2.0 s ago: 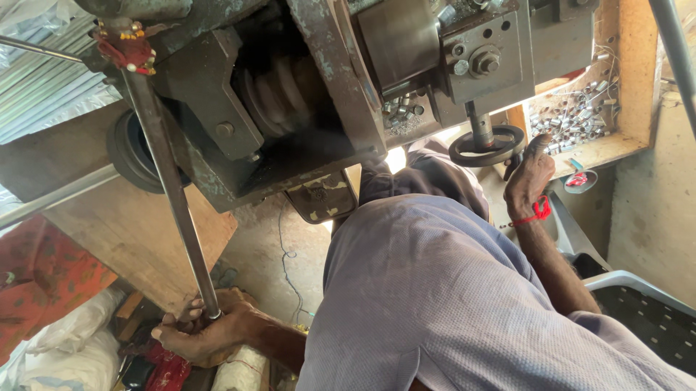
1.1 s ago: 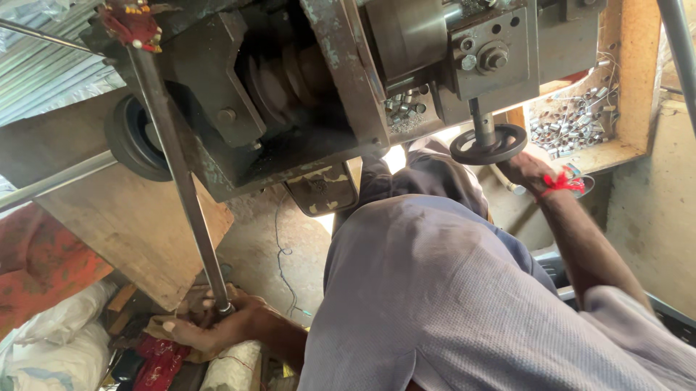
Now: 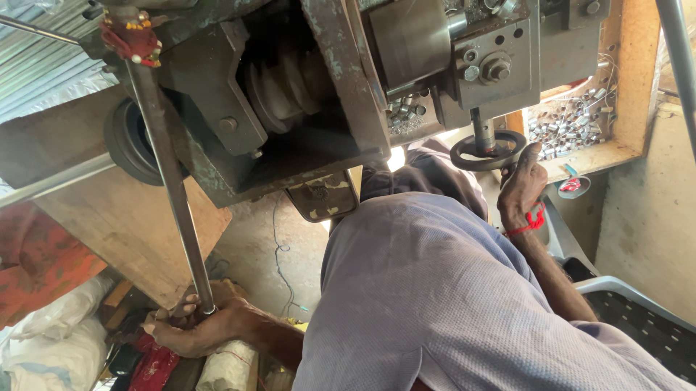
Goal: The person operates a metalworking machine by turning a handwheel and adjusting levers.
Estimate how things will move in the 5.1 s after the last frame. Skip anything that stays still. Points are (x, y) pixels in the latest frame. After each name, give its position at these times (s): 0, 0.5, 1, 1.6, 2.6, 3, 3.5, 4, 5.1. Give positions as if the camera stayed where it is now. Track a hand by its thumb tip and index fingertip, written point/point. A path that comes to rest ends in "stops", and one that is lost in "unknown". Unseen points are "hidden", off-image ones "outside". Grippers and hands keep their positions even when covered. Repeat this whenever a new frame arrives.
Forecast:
left hand: (151, 328)/(163, 308) (164, 318)/(158, 313) (141, 325)/(159, 305) (144, 329)/(166, 308) stops
right hand: (541, 145)/(505, 171) (520, 146)/(498, 168) (481, 174)/(471, 169) (487, 174)/(475, 171) (554, 140)/(513, 166) (487, 158)/(479, 175) (471, 172)/(458, 169) (488, 172)/(482, 171) (550, 140)/(515, 168)

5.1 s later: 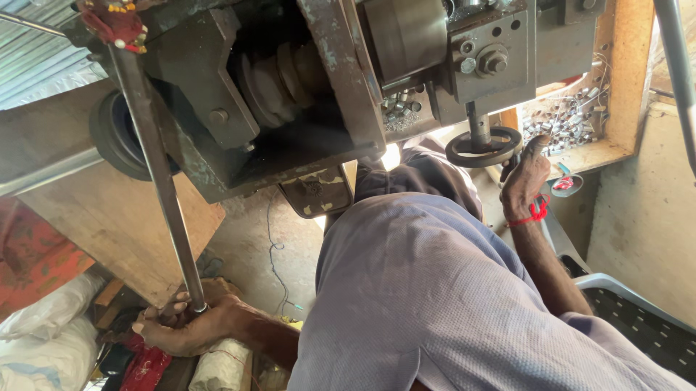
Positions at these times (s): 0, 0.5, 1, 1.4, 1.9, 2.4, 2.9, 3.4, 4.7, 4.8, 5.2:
left hand: (137, 328)/(154, 306) (132, 327)/(155, 302) (138, 331)/(158, 303) (133, 325)/(156, 302) (142, 326)/(153, 305) (143, 326)/(151, 304) (158, 309)/(146, 307) (140, 330)/(166, 304) (141, 329)/(155, 305) (143, 326)/(157, 302) (137, 336)/(153, 307)
right hand: (544, 138)/(510, 166) (499, 157)/(491, 168) (459, 163)/(457, 166) (465, 165)/(462, 162) (540, 141)/(506, 170) (489, 152)/(478, 167) (464, 172)/(456, 175) (485, 171)/(472, 175) (487, 154)/(478, 171) (461, 156)/(458, 166) (467, 172)/(459, 172)

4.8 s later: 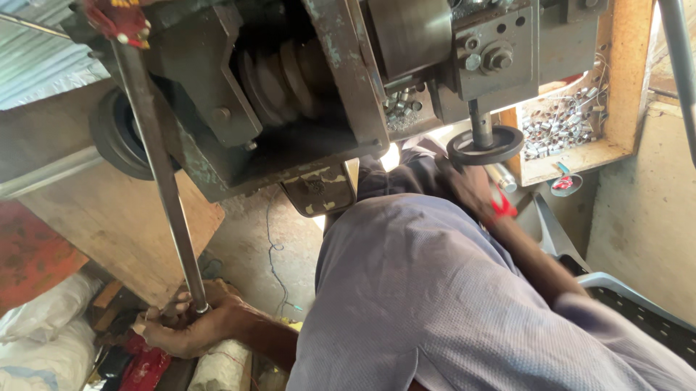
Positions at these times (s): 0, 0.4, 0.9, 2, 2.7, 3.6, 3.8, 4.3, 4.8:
left hand: (143, 328)/(157, 304) (138, 339)/(154, 309) (149, 314)/(156, 307) (138, 333)/(152, 308) (162, 316)/(129, 339) (132, 328)/(157, 315) (130, 327)/(157, 313) (135, 328)/(161, 314) (137, 323)/(147, 310)
right hand: (460, 153)/(457, 163) (467, 169)/(459, 170) (473, 168)/(471, 168) (543, 131)/(507, 163) (464, 159)/(457, 156) (486, 159)/(472, 172) (528, 139)/(494, 161) (547, 131)/(510, 165) (469, 151)/(466, 152)

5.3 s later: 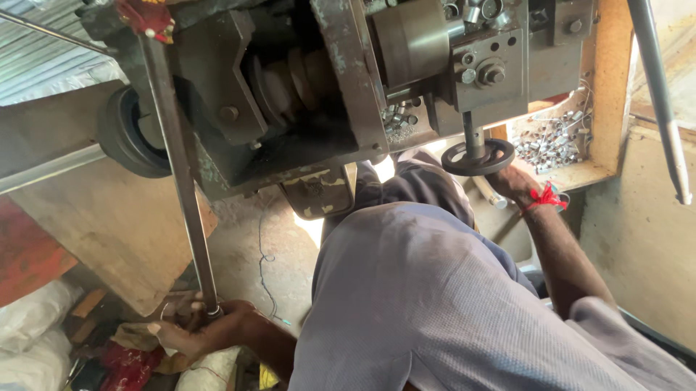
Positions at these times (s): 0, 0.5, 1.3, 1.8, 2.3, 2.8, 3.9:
left hand: (150, 327)/(148, 311) (145, 322)/(143, 316) (164, 317)/(136, 320) (160, 322)/(136, 330) (149, 320)/(140, 313) (131, 322)/(154, 308) (143, 321)/(152, 310)
right hand: (478, 164)/(467, 152) (481, 167)/(472, 162) (537, 153)/(502, 182) (454, 171)/(455, 182) (464, 170)/(458, 165) (495, 175)/(482, 177) (547, 153)/(509, 182)

